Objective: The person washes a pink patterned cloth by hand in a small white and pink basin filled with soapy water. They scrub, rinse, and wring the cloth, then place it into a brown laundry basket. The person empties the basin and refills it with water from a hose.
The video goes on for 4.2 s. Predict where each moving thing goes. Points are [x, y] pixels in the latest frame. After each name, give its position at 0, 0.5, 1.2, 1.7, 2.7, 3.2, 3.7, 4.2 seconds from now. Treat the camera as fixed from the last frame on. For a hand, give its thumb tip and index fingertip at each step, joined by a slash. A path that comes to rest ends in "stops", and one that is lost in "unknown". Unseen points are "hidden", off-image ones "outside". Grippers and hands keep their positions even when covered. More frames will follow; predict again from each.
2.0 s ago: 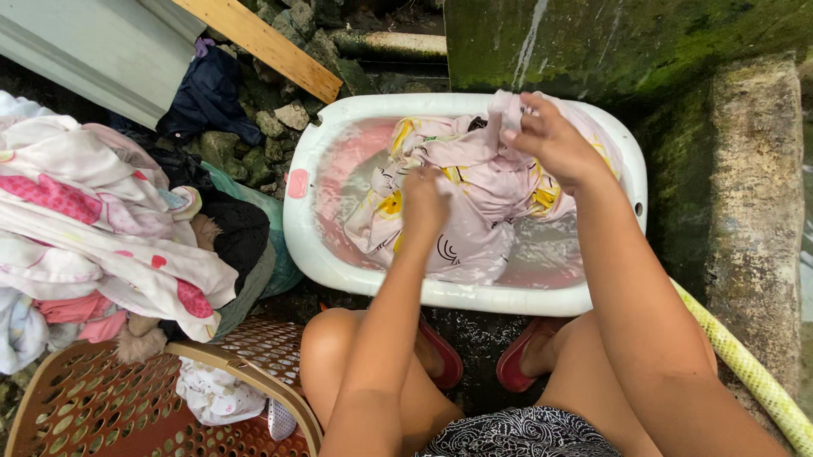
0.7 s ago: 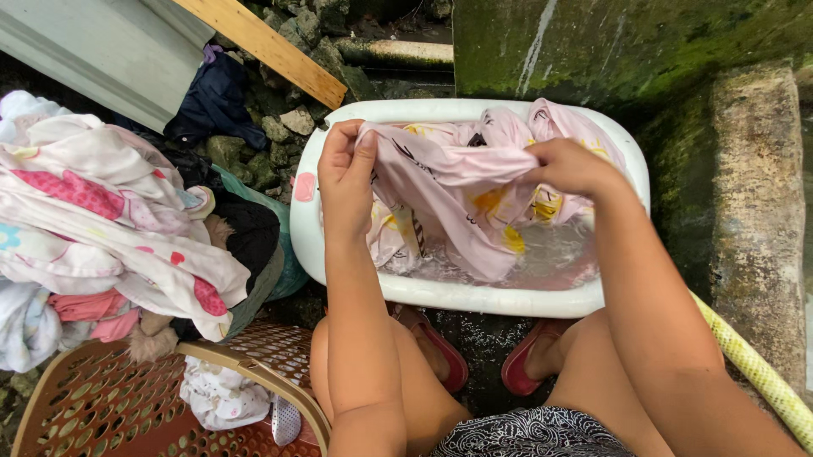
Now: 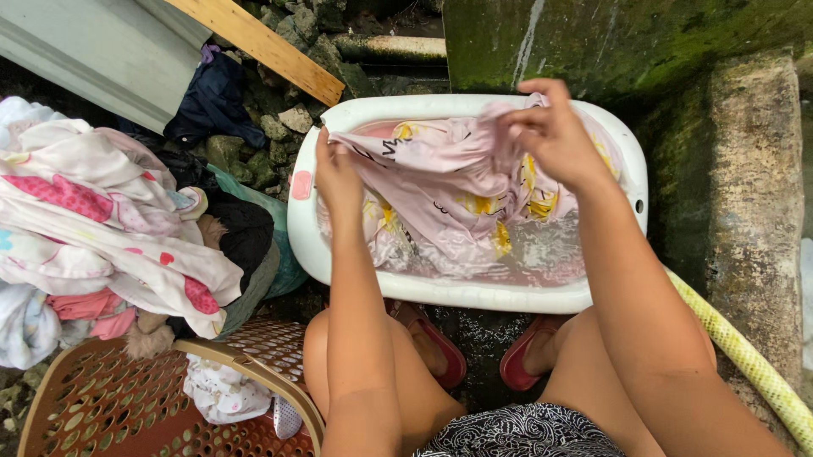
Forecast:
pink cloth with yellow and black pattern: [464, 188] [481, 190] [481, 190] [476, 182] [452, 170] [425, 143] [478, 195] [474, 188]
left hand: [347, 149]/[333, 130] [460, 187]/[440, 184] [437, 137]/[448, 152] [412, 105]/[409, 107] [319, 51]/[318, 49] [207, 29]/[212, 33] [424, 120]/[419, 116] [439, 192]/[420, 167]
right hand: [525, 133]/[527, 98] [497, 189]/[500, 169] [472, 156]/[466, 127] [473, 166]/[474, 125] [431, 216]/[428, 204] [519, 124]/[521, 134] [471, 137]/[467, 142] [489, 130]/[484, 137]

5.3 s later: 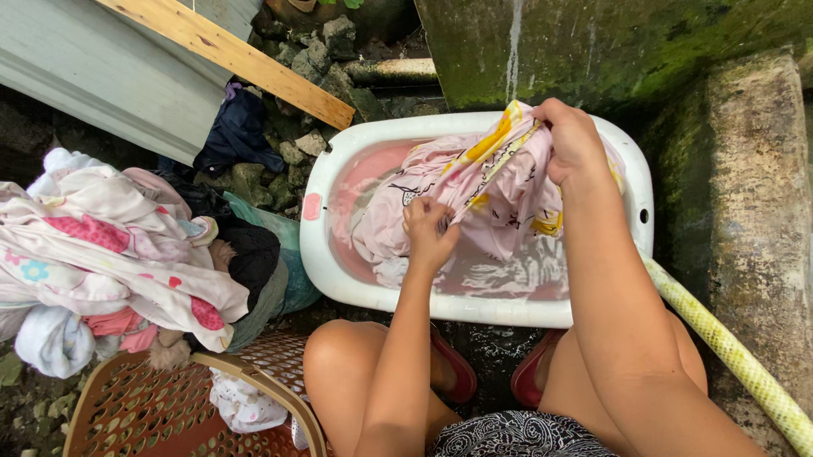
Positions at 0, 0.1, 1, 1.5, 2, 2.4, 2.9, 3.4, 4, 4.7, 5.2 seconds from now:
pink cloth with yellow and black pattern: [476, 184] [478, 184] [424, 171] [476, 199] [485, 195] [430, 181] [467, 202] [490, 202] [502, 216] [490, 228] [482, 203]
left hand: [453, 228]/[450, 217] [447, 234]/[446, 223] [218, 28]/[228, 34] [434, 212]/[400, 177] [443, 195]/[443, 185] [353, 149]/[364, 129] [417, 178]/[438, 165] [450, 189]/[452, 183] [480, 247]/[454, 220] [470, 242]/[448, 223] [464, 182]/[457, 167]
right hand: [537, 109]/[529, 113] [534, 108]/[528, 114] [474, 246]/[484, 210] [483, 171]/[481, 167] [494, 153]/[498, 126] [466, 214]/[477, 155] [430, 231]/[423, 203] [467, 189]/[470, 172] [504, 240]/[514, 209] [493, 247]/[503, 225] [495, 182]/[502, 168]

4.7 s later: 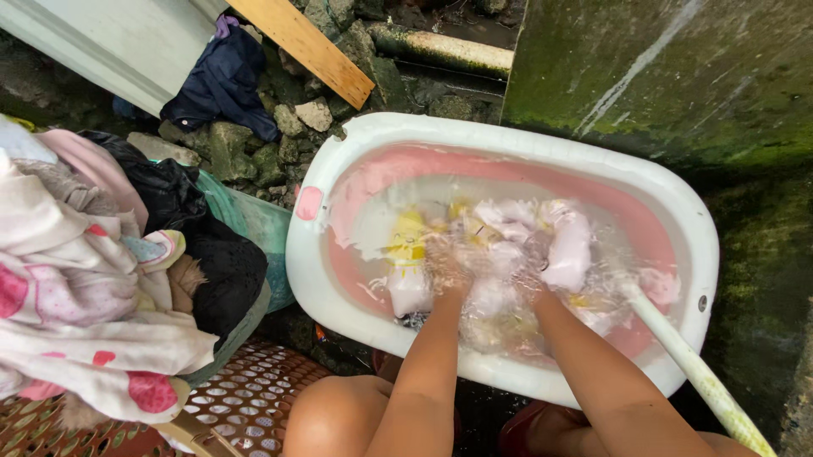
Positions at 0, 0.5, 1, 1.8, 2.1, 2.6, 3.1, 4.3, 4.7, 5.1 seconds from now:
pink cloth with yellow and black pattern: [495, 260] [517, 257] [575, 208] [506, 247] [510, 237] [509, 246] [497, 263] [513, 302] [508, 298] [503, 305]
left hand: [471, 272]/[450, 244] [506, 234]/[497, 208] [507, 37]/[487, 72] [463, 264]/[414, 206] [488, 298]/[473, 225] [468, 295]/[475, 254] [465, 323]/[460, 280] [510, 270]/[466, 217] [516, 277]/[455, 213] [529, 284]/[486, 220]
right hand: [495, 282]/[509, 258] [537, 236]/[546, 217] outside [527, 274]/[547, 219] [514, 296]/[533, 230] [509, 314]/[524, 267] [507, 330]/[521, 288] [533, 251]/[526, 237] [505, 291]/[540, 193] [508, 258]/[514, 232]

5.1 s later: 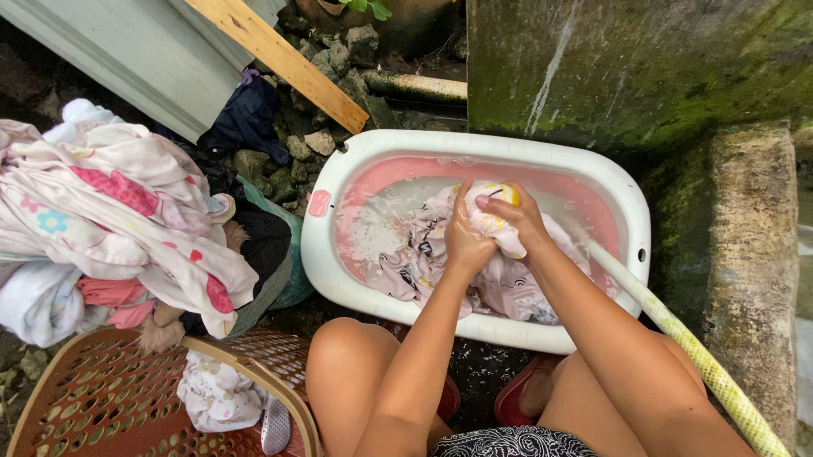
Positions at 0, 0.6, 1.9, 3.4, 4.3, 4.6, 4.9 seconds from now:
pink cloth with yellow and black pattern: [485, 244] [496, 238] [477, 215] [543, 179] [484, 186] [476, 181] [549, 140]
left hand: [504, 226]/[466, 176] [524, 254]/[462, 178] [488, 206]/[462, 170] [523, 266]/[479, 179] [491, 227]/[473, 201] [504, 196]/[494, 170] [566, 182]/[545, 157]
right hand: [484, 203]/[490, 189] [506, 188]/[515, 178] [473, 265]/[495, 174] [520, 191]/[537, 149] [513, 265]/[514, 186] [469, 251]/[478, 201] [499, 198]/[515, 166]

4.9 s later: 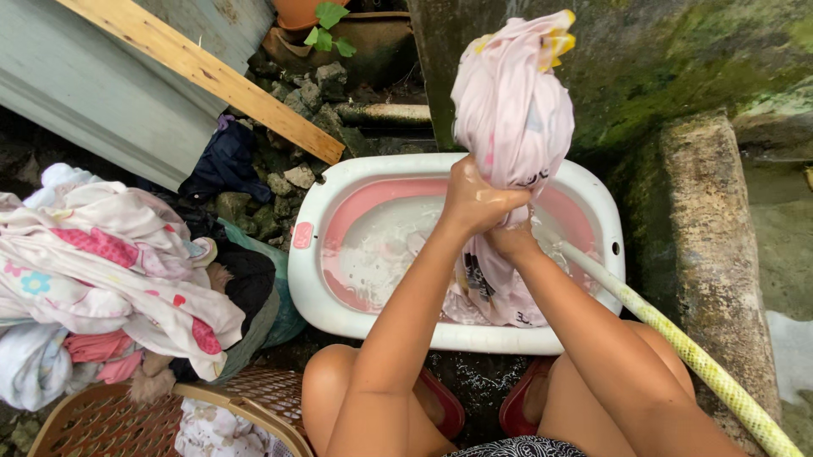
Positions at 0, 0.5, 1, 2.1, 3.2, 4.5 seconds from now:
pink cloth with yellow and black pattern: [508, 152] [520, 173] [525, 171] [486, 224] [493, 234] [437, 203]
left hand: [525, 190]/[505, 168] [497, 292]/[439, 204] [466, 231]/[434, 204] [494, 197]/[481, 158] [511, 250]/[499, 219] [467, 214]/[453, 180]
right hand: [472, 211]/[483, 179] [493, 193]/[512, 157] [504, 197]/[531, 143] [460, 220]/[497, 142] [489, 247]/[491, 194] [452, 232]/[456, 207]

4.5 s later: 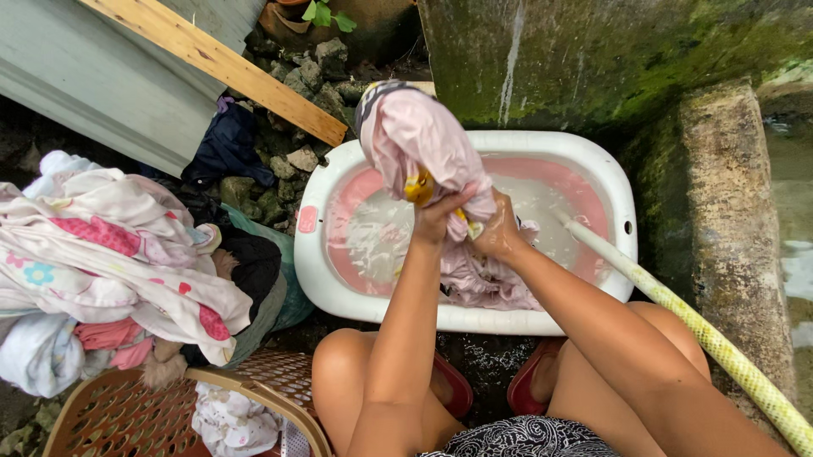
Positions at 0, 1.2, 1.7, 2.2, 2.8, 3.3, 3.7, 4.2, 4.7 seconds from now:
pink cloth with yellow and black pattern: [438, 184] [480, 126] [453, 168] [424, 149] [457, 141] [461, 150] [469, 156] [457, 158] [401, 159]
left hand: [469, 195]/[454, 160] [505, 208]/[480, 178] [462, 173]/[448, 157] [407, 149]/[417, 135] [429, 141]/[439, 126] [423, 157]/[435, 146] [407, 168]/[425, 158] [388, 170]/[421, 161] [351, 168]/[381, 150]
right hand: [454, 213]/[458, 187] [463, 214]/[482, 145] [504, 261]/[516, 148] [431, 250]/[454, 221] [490, 147]/[462, 137] [505, 142]/[488, 127] [509, 140]/[506, 127] [457, 177]/[456, 154] [462, 210]/[460, 189]

